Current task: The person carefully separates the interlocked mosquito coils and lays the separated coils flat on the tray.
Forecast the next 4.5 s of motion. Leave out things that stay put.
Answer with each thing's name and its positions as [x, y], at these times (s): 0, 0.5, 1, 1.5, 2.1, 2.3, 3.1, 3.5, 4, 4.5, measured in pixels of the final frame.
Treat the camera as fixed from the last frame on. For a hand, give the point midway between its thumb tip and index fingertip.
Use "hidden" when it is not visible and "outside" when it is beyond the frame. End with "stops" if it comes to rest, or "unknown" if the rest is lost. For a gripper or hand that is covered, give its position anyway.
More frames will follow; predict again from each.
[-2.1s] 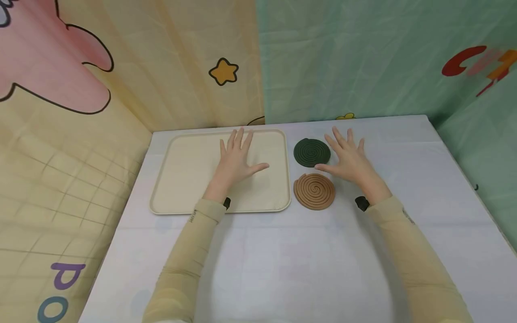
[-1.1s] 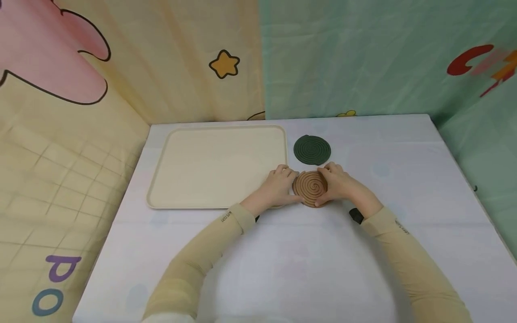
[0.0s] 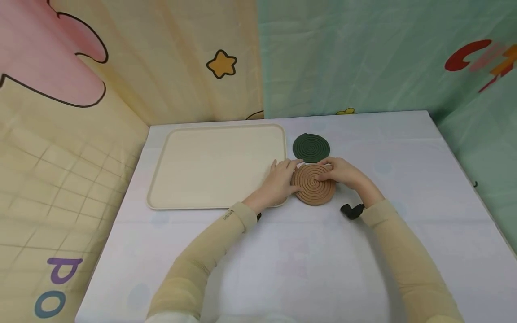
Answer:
brown mosquito coil: [313, 184] [299, 160] [290, 172] [286, 174] [287, 178] [288, 181] [287, 181] [285, 180] [275, 167] [281, 182]
brown mosquito coil: [313, 184] [299, 160] [290, 172] [286, 174] [287, 177] [289, 180] [288, 179] [286, 178] [276, 165] [283, 175]
left hand: [301, 175] [293, 157] [287, 166] [283, 167] [286, 171] [288, 173] [286, 179] [285, 177] [274, 165] [275, 166]
right hand: [315, 171] [306, 154] [302, 156] [301, 161] [298, 167] [295, 166] [293, 168] [292, 167] [288, 172] [292, 176]

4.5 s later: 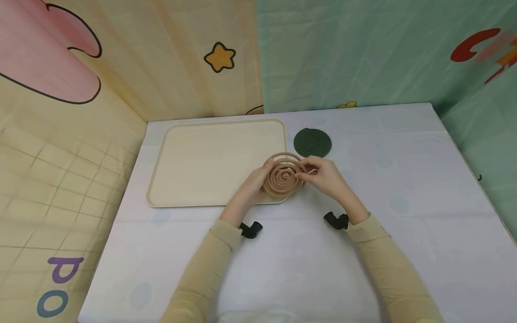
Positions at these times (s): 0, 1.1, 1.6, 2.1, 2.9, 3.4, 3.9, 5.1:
brown mosquito coil: [282, 179] [278, 177] [281, 181] [281, 180] [279, 174] [291, 176] [307, 180] [257, 176]
brown mosquito coil: [284, 172] [283, 170] [286, 176] [287, 176] [310, 168] [326, 173] [336, 176] [288, 173]
left hand: [276, 162] [266, 158] [268, 160] [268, 161] [261, 161] [279, 159] [294, 162] [249, 157]
right hand: [294, 173] [296, 172] [298, 175] [298, 176] [318, 163] [331, 164] [340, 166] [292, 161]

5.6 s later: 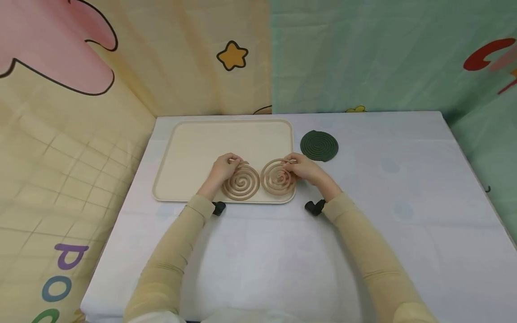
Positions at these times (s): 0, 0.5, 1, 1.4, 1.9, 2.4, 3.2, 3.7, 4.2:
brown mosquito coil: [279, 178] [274, 179] [276, 179] [272, 181] [271, 185] [273, 185] [278, 182] stops
left hand: [238, 161] [233, 164] [238, 182] [235, 182] [233, 182] [232, 182] [277, 143] [307, 142] [309, 142]
right hand: [281, 165] [277, 166] [277, 166] [276, 167] [271, 180] [271, 181] [326, 135] [338, 145] [336, 143]

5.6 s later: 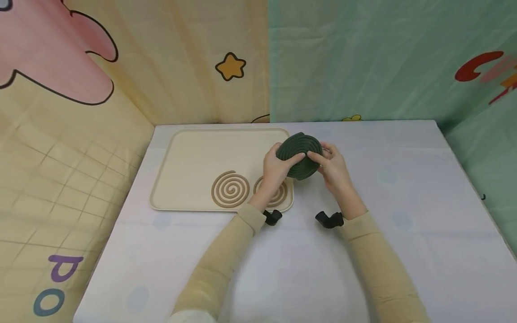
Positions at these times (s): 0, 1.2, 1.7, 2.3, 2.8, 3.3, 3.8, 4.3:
green interlocked mosquito coils: [300, 156] [286, 160] [296, 177] [286, 173] [290, 180] [285, 172] [286, 179] [283, 174]
left hand: [297, 151] [285, 155] [295, 172] [287, 164] [291, 174] [285, 169] [286, 179] [282, 172]
right hand: [313, 145] [307, 165] [306, 164] [302, 169] [299, 165] [300, 164] [295, 166] [294, 164]

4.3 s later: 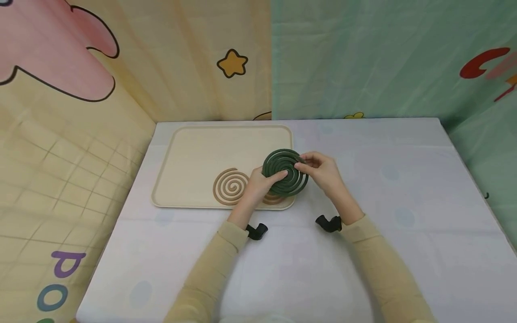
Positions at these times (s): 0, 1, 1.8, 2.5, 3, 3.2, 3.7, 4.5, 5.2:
green interlocked mosquito coils: [285, 172] [283, 171] [283, 185] [285, 186] [284, 185] [283, 182] [286, 189] [283, 184] [284, 182]
left hand: [284, 170] [281, 169] [274, 168] [277, 170] [274, 167] [271, 165] [278, 173] [275, 170] [271, 168]
right hand: [296, 162] [293, 167] [293, 184] [293, 177] [293, 175] [295, 179] [293, 184] [295, 182] [295, 175]

